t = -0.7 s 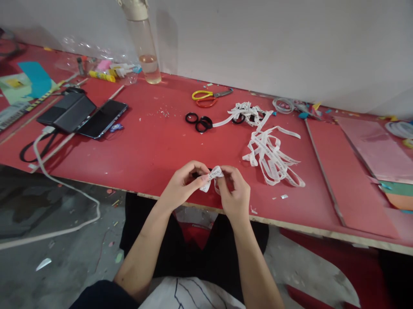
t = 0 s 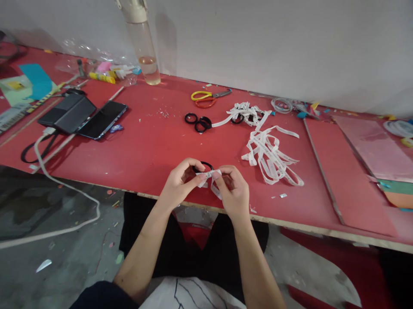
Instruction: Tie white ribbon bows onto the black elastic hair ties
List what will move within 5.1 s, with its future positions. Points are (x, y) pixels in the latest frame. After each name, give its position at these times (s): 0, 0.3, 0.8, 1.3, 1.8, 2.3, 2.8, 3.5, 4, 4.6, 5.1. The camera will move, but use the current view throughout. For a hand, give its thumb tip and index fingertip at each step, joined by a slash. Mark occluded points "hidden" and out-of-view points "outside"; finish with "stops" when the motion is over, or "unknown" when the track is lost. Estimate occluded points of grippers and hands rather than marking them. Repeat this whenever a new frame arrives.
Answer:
left hand: (207, 175)/(203, 171) (207, 174)/(202, 167) (206, 171)/(201, 166) (207, 172)/(206, 165) (208, 173)/(207, 168) (212, 179)/(210, 170) (210, 178)/(207, 172) (209, 177)/(207, 172) (210, 178)/(209, 171) (203, 176)/(209, 162) (208, 178)/(211, 163)
right hand: (216, 172)/(216, 175) (219, 172)/(217, 173) (224, 171)/(220, 173) (218, 173)/(216, 173) (218, 171)/(215, 174) (220, 173)/(214, 170) (218, 175)/(216, 172) (212, 180)/(213, 175) (209, 181)/(209, 170) (209, 181)/(211, 171) (213, 176)/(211, 174)

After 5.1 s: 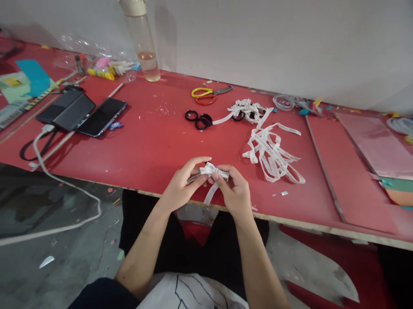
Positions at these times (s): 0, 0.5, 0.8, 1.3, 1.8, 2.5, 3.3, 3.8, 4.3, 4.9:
left hand: (209, 176)/(212, 160) (207, 174)/(209, 160) (207, 174)/(208, 160) (206, 174)/(207, 160) (205, 173)/(206, 160) (207, 175)/(210, 163) (208, 173)/(209, 166) (213, 177)/(210, 175) (215, 177)/(211, 182) (214, 175)/(211, 179)
right hand: (213, 173)/(212, 171) (214, 173)/(213, 172) (213, 175)/(213, 173) (214, 174)/(214, 173) (215, 173)/(215, 172) (212, 176)/(212, 172) (219, 172)/(219, 166) (217, 175)/(217, 167) (219, 172)/(216, 172) (218, 173)/(213, 174)

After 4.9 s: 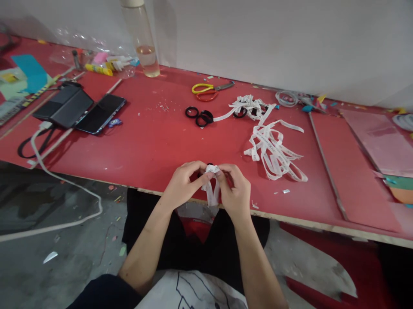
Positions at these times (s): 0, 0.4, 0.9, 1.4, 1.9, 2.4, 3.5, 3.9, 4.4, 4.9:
white ribbon bow on black hair tie: (212, 171) (210, 170) (212, 171) (212, 169) (209, 165) (206, 161) stops
left hand: (214, 173)/(211, 177) (212, 173)/(210, 177) (213, 173)/(210, 178) (212, 172)/(212, 176) (210, 170)/(212, 166) (208, 168)/(209, 160) (205, 164)/(204, 159) (204, 163)/(203, 162) (206, 166)/(203, 162) (207, 165)/(204, 163)
right hand: (218, 171)/(214, 172) (214, 171)/(212, 171) (218, 171)/(216, 171) (220, 170)/(218, 162) (216, 172)/(215, 161) (208, 175)/(211, 175) (208, 176)/(208, 177) (211, 177)/(209, 176) (207, 178)/(205, 176) (209, 175)/(205, 174)

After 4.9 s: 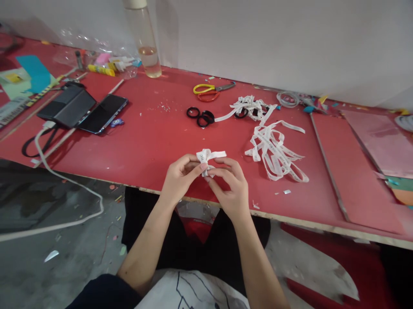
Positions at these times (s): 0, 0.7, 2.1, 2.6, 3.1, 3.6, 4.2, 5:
white ribbon bow on black hair tie: (206, 160) (205, 160) (206, 160) (206, 161) (213, 171) (213, 170) (215, 173) (214, 175)
left hand: (208, 165)/(206, 163) (207, 163)/(204, 161) (210, 165)/(206, 161) (208, 167)/(205, 162) (215, 175)/(215, 174) (211, 174)/(214, 173) (212, 175)/(212, 180) (212, 173)/(208, 183)
right hand: (210, 175)/(206, 174) (217, 175)/(206, 174) (209, 175)/(207, 176) (208, 176)/(206, 180) (219, 172)/(220, 166) (221, 171)/(218, 172) (221, 172)/(219, 172) (219, 174)/(216, 175)

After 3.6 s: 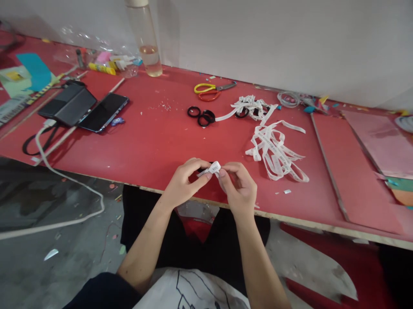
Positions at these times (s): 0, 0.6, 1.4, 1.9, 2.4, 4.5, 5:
left hand: (212, 173)/(215, 172) (213, 174)/(213, 180) (213, 173)/(208, 182) (213, 173)/(207, 183) (210, 171)/(207, 180) (206, 165)/(207, 172) (206, 163)/(207, 169)

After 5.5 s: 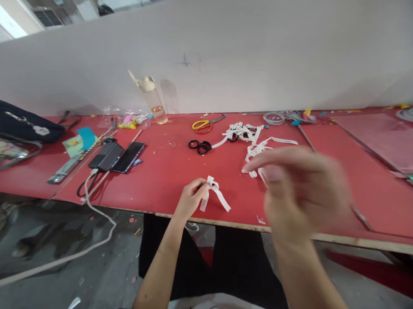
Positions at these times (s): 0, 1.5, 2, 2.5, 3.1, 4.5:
left hand: (209, 184)/(211, 189) (213, 183)/(214, 186) (214, 178)/(216, 181) (213, 182)/(217, 184) (210, 181)/(213, 185) (215, 185)/(213, 186)

